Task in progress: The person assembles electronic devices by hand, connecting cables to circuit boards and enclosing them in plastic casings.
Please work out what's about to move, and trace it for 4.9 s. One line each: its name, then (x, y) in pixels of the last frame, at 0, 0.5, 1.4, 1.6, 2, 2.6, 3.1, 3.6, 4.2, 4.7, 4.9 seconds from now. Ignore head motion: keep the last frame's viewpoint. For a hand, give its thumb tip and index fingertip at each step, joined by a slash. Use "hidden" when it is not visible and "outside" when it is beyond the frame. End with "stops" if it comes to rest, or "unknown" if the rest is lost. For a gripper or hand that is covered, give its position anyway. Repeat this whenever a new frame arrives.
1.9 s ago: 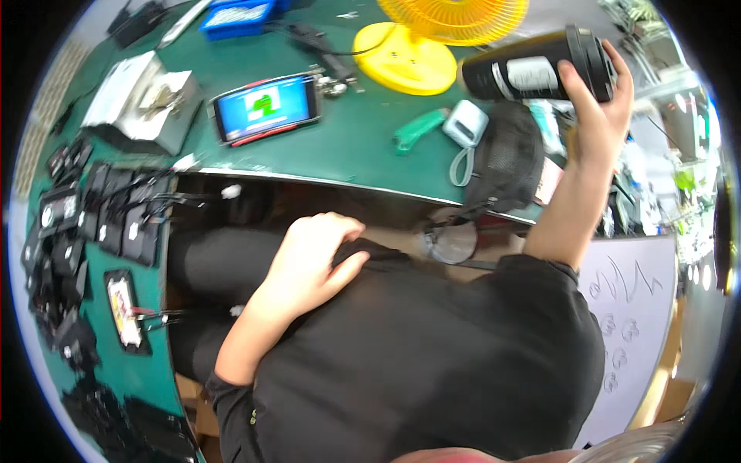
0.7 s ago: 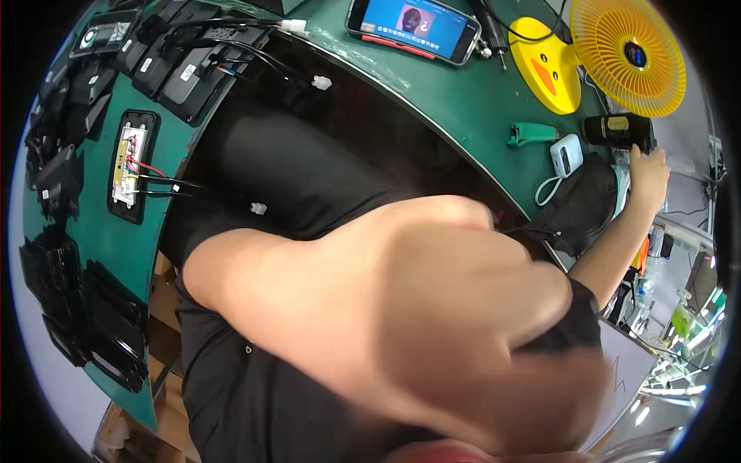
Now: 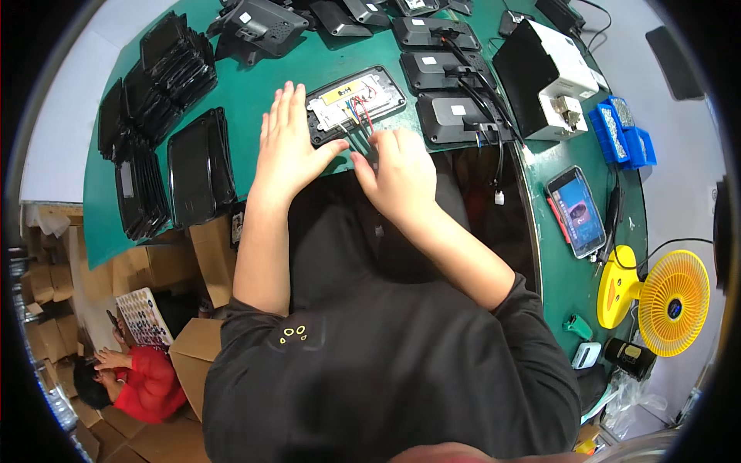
black casing with circuit board and cables: (353, 104) (357, 130) (375, 133) (375, 133) (375, 133) (375, 133) (375, 133) (375, 133) (375, 133) (375, 133) (404, 148)
black back cover with speaker: (266, 25) (266, 25) (275, 21) (277, 11) (306, 66) (308, 113) (320, 123) (320, 124) (302, 117) (365, 112) (389, 138)
left hand: (332, 136)/(298, 86) (337, 177)/(314, 107) (250, 29)/(243, 25) (256, 25)/(252, 20) (258, 72)/(264, 56) (269, 122)/(274, 111) (282, 124)/(284, 115) (282, 127)/(284, 117) (259, 134)/(262, 122) (308, 124)/(317, 102) (347, 152)/(367, 126)
right hand: (356, 158)/(378, 141) (360, 181)/(374, 163) (361, 178)/(353, 175) (358, 184)/(355, 181) (376, 159)/(366, 149) (343, 143)/(343, 130) (341, 142)/(345, 134) (337, 146)/(343, 138) (323, 149)/(331, 146) (340, 178)/(357, 156) (339, 188)/(365, 168)

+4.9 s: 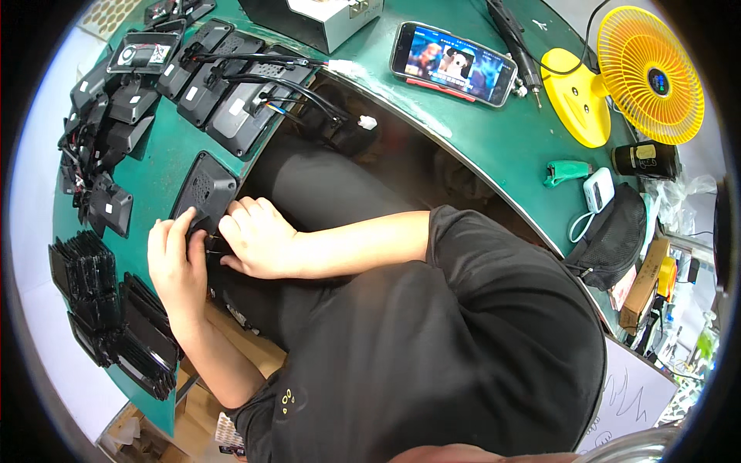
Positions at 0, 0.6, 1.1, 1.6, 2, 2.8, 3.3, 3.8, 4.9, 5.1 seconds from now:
black casing with circuit board and cables: (203, 208) (190, 220) (195, 217) (196, 211) (206, 201) (204, 209) (206, 209) (207, 208) (214, 207) (213, 203)
left hand: (197, 236)/(184, 208) (205, 246)/(179, 198) (205, 248)/(183, 200) (210, 246)/(186, 202) (205, 237)/(186, 208) (206, 232)/(186, 204) (213, 232)/(191, 201) (206, 237)/(189, 197) (214, 243)/(193, 195) (212, 240)/(192, 193)
right hand: (229, 253)/(228, 223) (227, 237)/(229, 226) (219, 228)/(231, 220) (224, 232)/(227, 224) (208, 246)/(215, 235) (228, 213)/(236, 186) (229, 217)/(234, 184) (231, 218)/(236, 184) (269, 204)/(278, 190) (258, 211)/(259, 183)

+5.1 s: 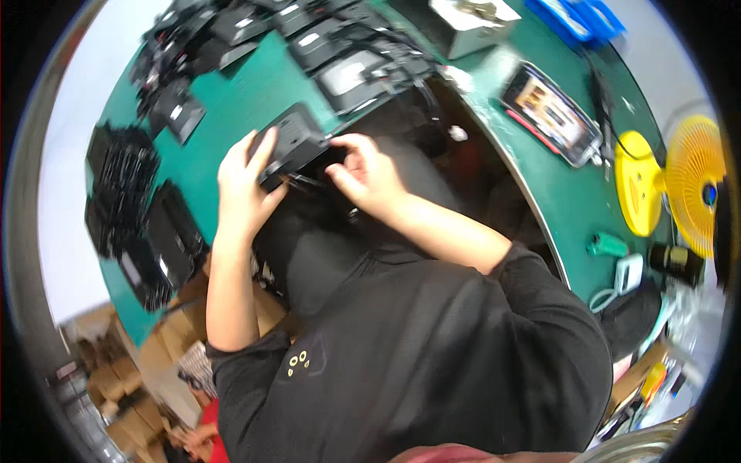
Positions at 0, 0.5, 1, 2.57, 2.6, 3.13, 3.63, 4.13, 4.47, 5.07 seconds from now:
black casing with circuit board and cables: (287, 149) (290, 134) (279, 140) stops
left hand: (271, 183)/(272, 132) (285, 171)/(275, 112) (273, 175)/(242, 122) (292, 189)/(282, 188) (301, 179)/(292, 177) (275, 186)/(274, 183) (209, 263)/(209, 261) (211, 267)/(216, 265) (217, 271)/(223, 270) (223, 257)/(222, 254)
right hand: (328, 174)/(338, 149) (326, 178)/(335, 169) (329, 221)/(329, 206) (291, 282)/(282, 278) (289, 283)/(281, 280) (287, 278)/(282, 276) (237, 268)/(243, 265) (241, 260)/(245, 257) (239, 260)/(243, 257) (230, 264)/(233, 261)

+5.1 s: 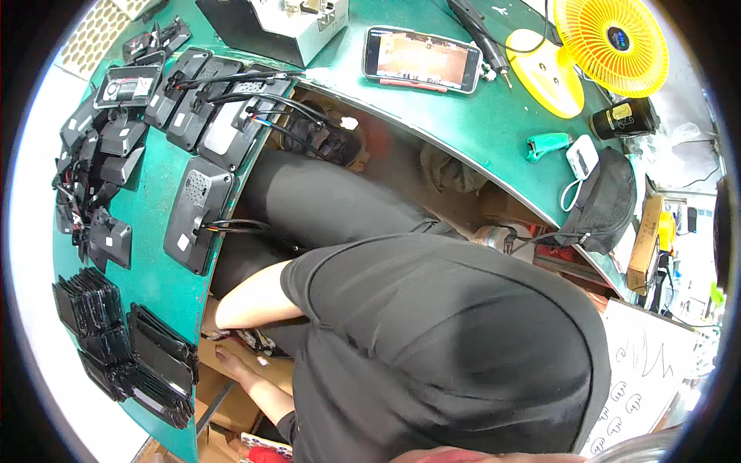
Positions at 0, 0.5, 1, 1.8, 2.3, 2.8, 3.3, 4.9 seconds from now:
black casing with circuit board and cables: hidden (247, 383) (193, 375) (185, 329) (155, 341) (159, 325) (158, 324) (202, 293)
left hand: (216, 350)/(214, 348) (259, 402)/(248, 392) (213, 441)/(182, 405) (178, 395)/(167, 390) (172, 420)/(164, 414) (187, 410)/(154, 379) (189, 381)/(157, 373) (195, 350)/(176, 340)
right hand: (221, 355)/(223, 351) (230, 365)/(240, 366) (223, 382)/(232, 369) (216, 345)/(227, 335) (177, 360)/(194, 366) (186, 345)/(200, 339) (197, 350)/(197, 336) (213, 237)/(198, 236)

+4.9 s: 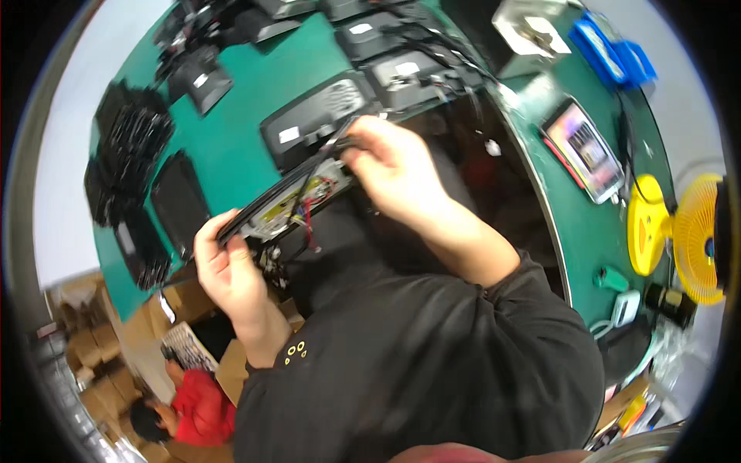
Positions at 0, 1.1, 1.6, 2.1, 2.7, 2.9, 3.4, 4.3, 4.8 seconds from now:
black casing with circuit board and cables: (289, 191) (342, 201) (347, 199) (194, 240) (235, 197) (232, 174) (211, 169) (209, 173) (212, 180)
left hand: (235, 233)/(224, 212) (248, 243)/(242, 218) (245, 240)/(238, 219) (137, 274)/(130, 257) (205, 248)/(195, 219) (209, 233)/(194, 208) (205, 231)/(185, 211) (204, 236)/(185, 218) (211, 247)/(187, 231)
right hand: (343, 153)/(330, 141) (271, 247)/(277, 237) (272, 250)/(276, 234) (273, 236)/(261, 175) (302, 182)/(287, 161) (307, 164)/(317, 113) (268, 228)/(263, 198) (286, 196)/(279, 184) (330, 156)/(316, 156)

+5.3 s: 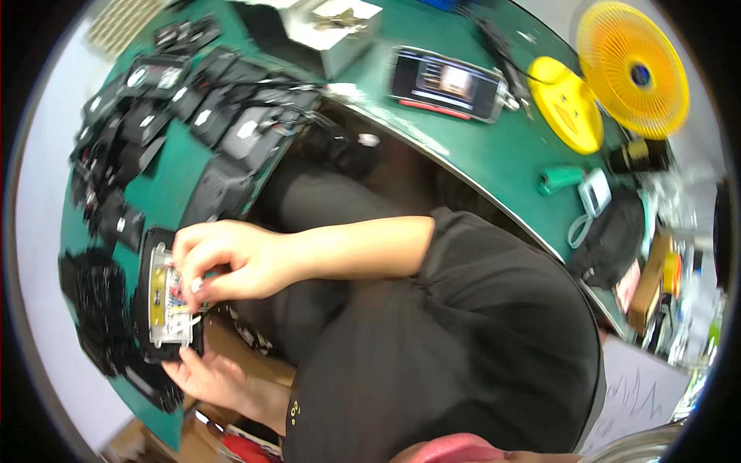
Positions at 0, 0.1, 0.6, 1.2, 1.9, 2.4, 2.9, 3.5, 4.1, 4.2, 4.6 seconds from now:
black casing with circuit board and cables: (170, 295) (177, 293) (210, 303) (225, 298) (188, 276) (224, 275) (240, 244) (265, 261) (259, 270) hidden hidden
black back cover with speaker: (122, 223) (122, 223) (122, 223) (122, 223) (122, 223) (114, 213) (106, 198) (199, 227) (214, 232) (233, 226) (262, 221)
left hand: (181, 346)/(164, 335) (181, 345)/(165, 329) (197, 356)/(179, 331) (216, 346)/(172, 312) (174, 342)/(139, 283) (137, 203)/(124, 192) (120, 214)/(99, 197) (178, 287)/(157, 211) (237, 292)/(182, 223) (249, 290)/(209, 224) (257, 287)/(259, 238)
right hand: (199, 303)/(200, 306) (195, 293)/(197, 296) (203, 273)/(212, 272) (211, 270)/(192, 272) (217, 238)/(211, 234) (250, 241)/(240, 237) (246, 235)/(244, 223) (249, 244)/(254, 234) (244, 250)/(247, 238) (245, 246)/(246, 239) (245, 243)/(231, 228)

